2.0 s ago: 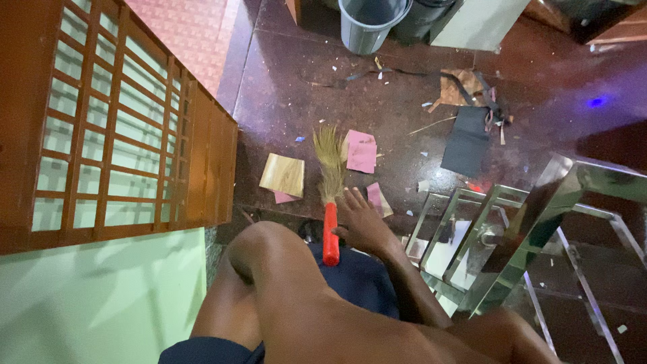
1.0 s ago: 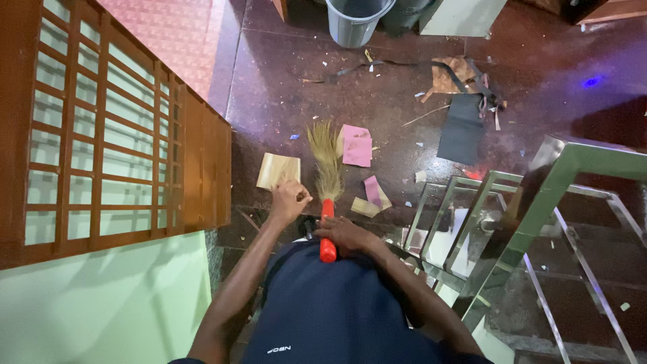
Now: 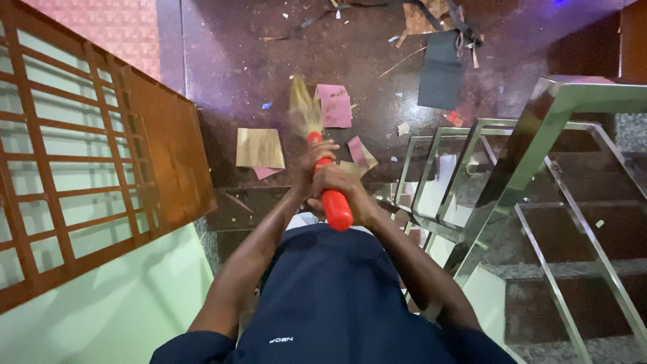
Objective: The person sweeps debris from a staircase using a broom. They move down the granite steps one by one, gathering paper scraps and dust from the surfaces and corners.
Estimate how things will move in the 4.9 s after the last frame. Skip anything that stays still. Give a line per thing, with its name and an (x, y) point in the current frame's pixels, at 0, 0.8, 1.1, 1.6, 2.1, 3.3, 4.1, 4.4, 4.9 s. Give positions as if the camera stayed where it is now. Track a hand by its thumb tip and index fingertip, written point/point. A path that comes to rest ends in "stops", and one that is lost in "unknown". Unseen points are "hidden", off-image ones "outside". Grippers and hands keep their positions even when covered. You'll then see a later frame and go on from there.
grass broom with red handle: (314, 136) (395, 133) (373, 141) (348, 158) (425, 125) (400, 118) (379, 40) (331, 44) (312, 26)
left hand: (331, 164)/(332, 158) (410, 168)/(413, 161) (389, 167)/(387, 165) (372, 176)/(366, 171) (424, 162)/(427, 155) (425, 155)/(424, 143) (411, 49)/(410, 55) (367, 33)/(371, 40) (361, 53)/(348, 57)
right hand: (310, 205)/(317, 196) (411, 177)/(419, 172) (385, 183)/(392, 176) (381, 199)/(381, 189) (418, 197)/(417, 186) (483, 214)/(467, 178) (384, 84)/(383, 82) (369, 77)/(363, 78) (399, 58)/(384, 41)

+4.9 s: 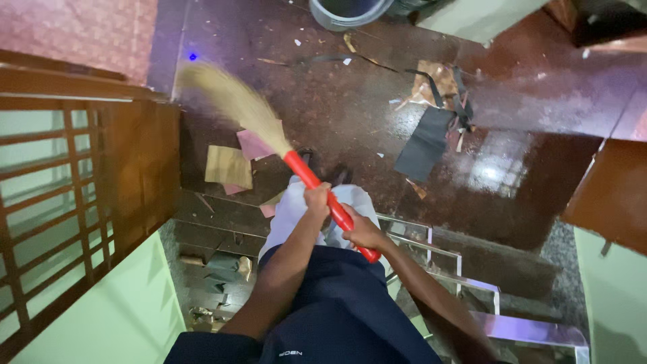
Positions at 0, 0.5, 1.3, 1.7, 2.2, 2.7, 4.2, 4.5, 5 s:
grass broom with red handle: (289, 155) (385, 104) (342, 149) (460, 107) (350, 137) (373, 92) (280, 64) (262, 127) (252, 203)
left hand: (328, 184)/(316, 180) (397, 119)/(401, 121) (375, 173)/(372, 176) (465, 137)/(458, 140) (380, 140)/(377, 144) (400, 126)/(391, 127) (320, 88)/(319, 95) (286, 129)/(286, 135) (288, 196)/(286, 200)
right hand: (345, 237)/(343, 202) (385, 152)/(389, 136) (412, 216)/(394, 184) (441, 163)/(448, 149) (373, 186)/(363, 178) (412, 164)/(411, 137) (331, 119)/(324, 93) (301, 175)/(299, 159) (314, 211)/(293, 205)

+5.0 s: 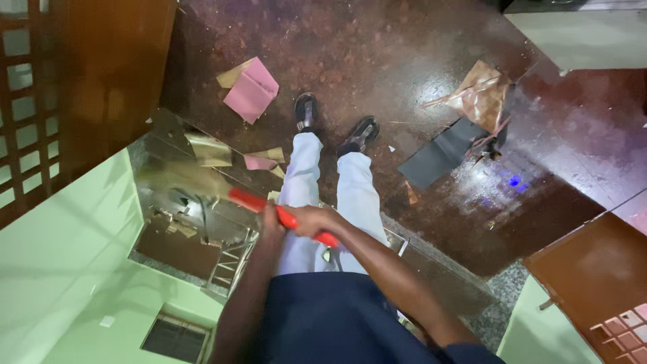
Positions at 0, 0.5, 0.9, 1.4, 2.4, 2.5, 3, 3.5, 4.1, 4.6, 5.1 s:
grass broom with red handle: (231, 193) (340, 101) (276, 159) (249, 176) (276, 180) (278, 190) (388, 121) (438, 210) (476, 82) (450, 84) (317, 166)
left hand: (276, 194)/(273, 195) (358, 134)/(354, 138) (300, 170)/(300, 176) (290, 191)/(291, 194) (311, 176)/(313, 181) (306, 184)/(312, 192) (378, 175)/(366, 167) (399, 230)/(390, 217) (435, 117)/(432, 93) (405, 99)/(400, 93) (295, 130)/(301, 127)
right hand: (299, 232)/(278, 213) (348, 193)/(363, 158) (292, 217)/(304, 186) (319, 240)/(307, 203) (301, 217)/(293, 203) (301, 219)/(292, 200) (374, 222)/(391, 198) (408, 245)/(408, 241) (416, 127)/(412, 123) (407, 92)/(390, 83) (309, 130)/(310, 115)

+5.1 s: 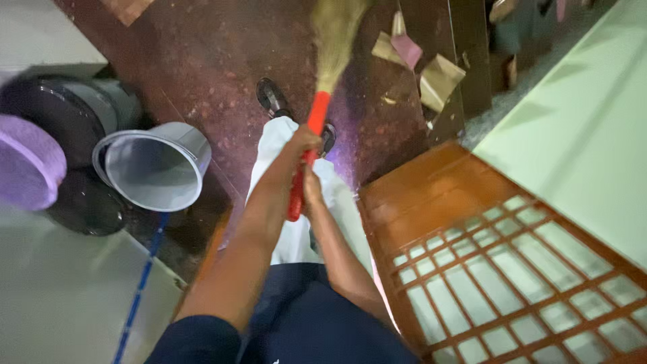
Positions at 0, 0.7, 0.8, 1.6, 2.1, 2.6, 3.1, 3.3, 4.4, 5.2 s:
grass broom with red handle: (322, 95) (203, 117) (183, 129) (387, 83) (231, 86) (352, 127) (307, 82) (215, 83) (317, 93) (432, 152)
left hand: (320, 145)/(315, 139) (243, 162)/(236, 158) (229, 157)/(224, 155) (361, 149)/(356, 138) (252, 134)/(247, 131) (339, 175)/(336, 171) (303, 155)/(300, 144) (247, 132)/(239, 127) (316, 163)/(311, 154) (408, 194)/(404, 190)
right hand: (302, 160)/(294, 170) (248, 193)/(249, 195) (236, 190)/(235, 179) (336, 171)/(343, 163) (255, 165)/(254, 163) (328, 194)/(325, 193) (299, 189)/(312, 172) (254, 167)/(254, 152) (319, 195)/(326, 176) (395, 214)/(398, 205)

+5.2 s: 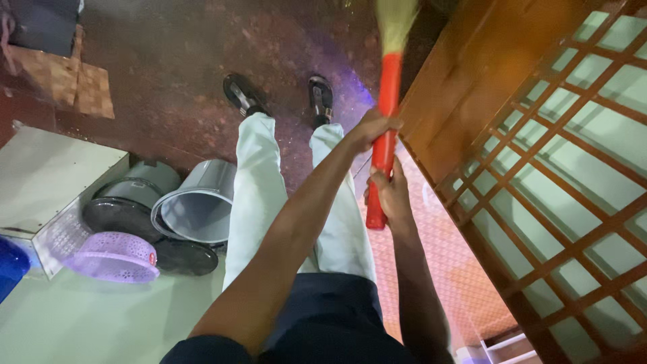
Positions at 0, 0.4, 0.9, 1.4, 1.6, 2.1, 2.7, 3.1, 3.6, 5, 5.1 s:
grass broom with red handle: (392, 58) (331, 86) (379, 107) (412, 39) (329, 104) (388, 114) (331, 93) (236, 164) (206, 207) (290, 180) (303, 164)
left hand: (401, 123)/(396, 120) (362, 163)/(352, 149) (392, 156)/(388, 156) (409, 134)/(404, 115) (360, 172)/(351, 164) (392, 167)/(388, 166) (356, 164)/(347, 153) (284, 186)/(281, 185) (251, 208)/(252, 206) (332, 195)/(332, 193) (347, 183)/(346, 182)
right hand: (372, 170)/(379, 153) (359, 218)/(370, 186) (381, 199)/(383, 185) (380, 194)/(399, 164) (359, 234)/(368, 199) (373, 208)/(381, 190) (346, 214)/(354, 190) (291, 232)/(292, 197) (259, 239)/(261, 238) (327, 233)/(329, 232) (337, 227)/(338, 222)

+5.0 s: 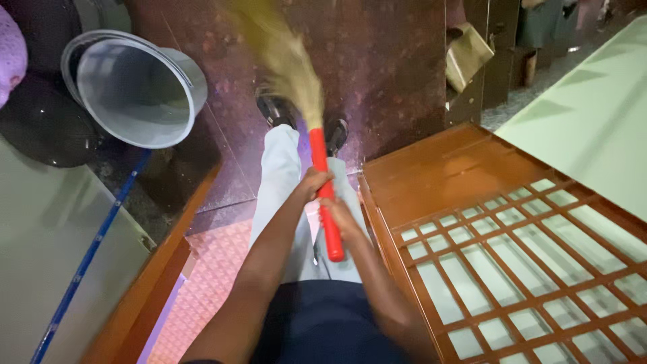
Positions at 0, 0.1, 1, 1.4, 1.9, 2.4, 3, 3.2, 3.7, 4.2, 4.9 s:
grass broom with red handle: (316, 131) (344, 127) (342, 175) (385, 151) (249, 166) (302, 132) (218, 81) (267, 63) (435, 40) (559, 30) (472, 57)
left hand: (335, 175)/(333, 174) (357, 174)/(354, 173) (361, 208)/(359, 208) (379, 204)/(375, 198) (277, 196)/(276, 197) (312, 185)/(309, 182) (255, 113)/(254, 115) (295, 98)/(294, 106) (425, 94)/(419, 98) (507, 91)/(499, 83) (432, 35)/(421, 34)
right hand: (320, 201)/(319, 202) (338, 200)/(339, 198) (349, 229)/(345, 234) (350, 228)/(353, 223) (263, 233)/(268, 228) (287, 214)/(293, 213) (243, 149)/(249, 150) (279, 131)/(281, 139) (443, 96)/(431, 110) (522, 82)/(508, 88) outside

